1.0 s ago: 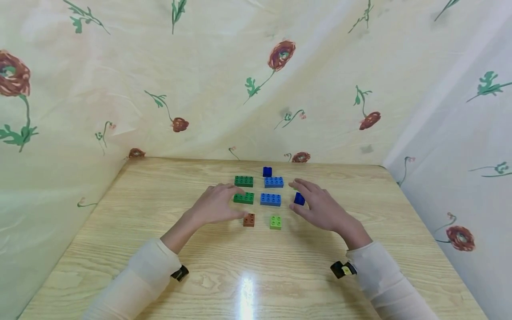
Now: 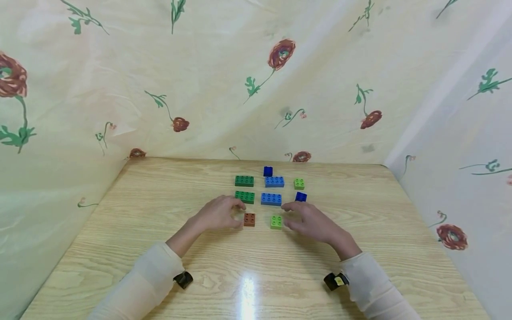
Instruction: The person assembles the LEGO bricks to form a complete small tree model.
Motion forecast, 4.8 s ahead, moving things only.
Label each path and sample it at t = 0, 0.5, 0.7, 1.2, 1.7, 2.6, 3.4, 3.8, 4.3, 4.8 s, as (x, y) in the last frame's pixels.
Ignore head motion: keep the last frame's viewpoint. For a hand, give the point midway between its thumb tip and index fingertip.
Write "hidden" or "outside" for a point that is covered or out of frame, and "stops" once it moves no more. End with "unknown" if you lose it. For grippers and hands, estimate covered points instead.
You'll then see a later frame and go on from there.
small brown square brick: (250, 220) (249, 221) (250, 221) (251, 221) (256, 221) (259, 227) stops
small lime green square brick: (276, 221) (276, 223) (276, 223) (275, 220) (268, 216) (261, 218) stops
left hand: (253, 218) (253, 223) (254, 223) (256, 223) (260, 223) (264, 223) stops
right hand: (291, 215) (289, 223) (287, 225) (285, 221) (278, 218) (271, 221) stops

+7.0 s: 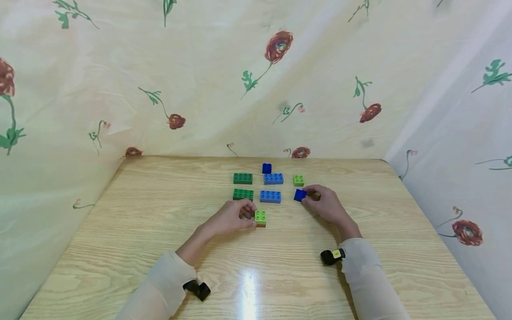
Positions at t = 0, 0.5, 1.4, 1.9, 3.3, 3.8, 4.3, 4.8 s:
small dark blue square brick: (300, 195) (294, 197) (266, 206) (261, 212) stops
left hand: (264, 219) (264, 220) (264, 219) (264, 219) (267, 212) (266, 213) (267, 212) (260, 196)
right hand: (312, 195) (305, 197) (277, 205) (272, 213) stops

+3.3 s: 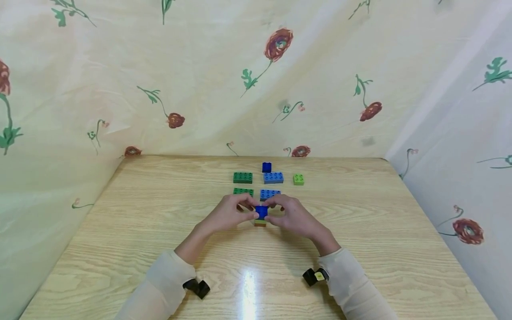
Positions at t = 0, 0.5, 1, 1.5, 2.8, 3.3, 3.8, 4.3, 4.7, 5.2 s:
long green brick: (243, 191) (243, 191) (243, 191) (243, 191) (243, 195) (246, 194) (245, 199) (247, 205) stops
left hand: (267, 211) (267, 213) (267, 212) (260, 195) (256, 194) (259, 193) (259, 200) (261, 205) stops

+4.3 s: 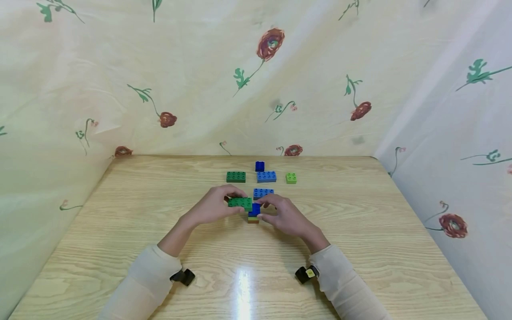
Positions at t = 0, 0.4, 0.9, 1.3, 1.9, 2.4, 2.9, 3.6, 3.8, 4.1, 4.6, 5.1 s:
long light blue brick: (263, 193) (263, 193) (263, 193) (263, 193) (263, 193) (263, 193) (263, 193) (263, 193) (266, 192) (269, 191) (274, 195) (268, 203)
right hand: (264, 210) (265, 211) (264, 210) (265, 210) (264, 210) (273, 196) (273, 188) (269, 192) (271, 192) (275, 191) (279, 196) (274, 204)

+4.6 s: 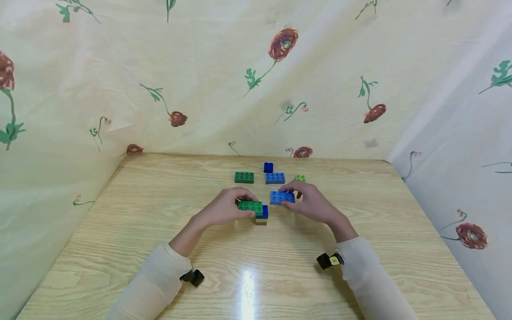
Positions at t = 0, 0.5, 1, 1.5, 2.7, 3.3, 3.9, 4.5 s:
long light blue brick: (282, 197) (276, 206) stops
left hand: (265, 208) (265, 208) (264, 209) (265, 209) (266, 209) (254, 209) stops
right hand: (288, 199) (282, 207) (279, 209) (276, 208) (275, 209) (275, 209) (283, 187) (290, 175)

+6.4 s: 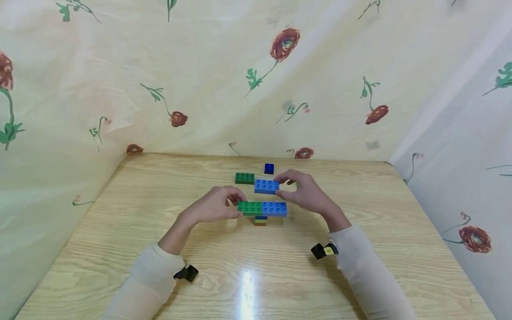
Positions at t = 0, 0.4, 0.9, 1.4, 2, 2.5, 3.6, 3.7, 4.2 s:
long light blue brick: (266, 187) (260, 196) (258, 204) stops
right hand: (283, 187) (278, 197) (275, 205) (273, 206) (272, 206) (272, 206) (276, 205) (279, 204) (295, 189)

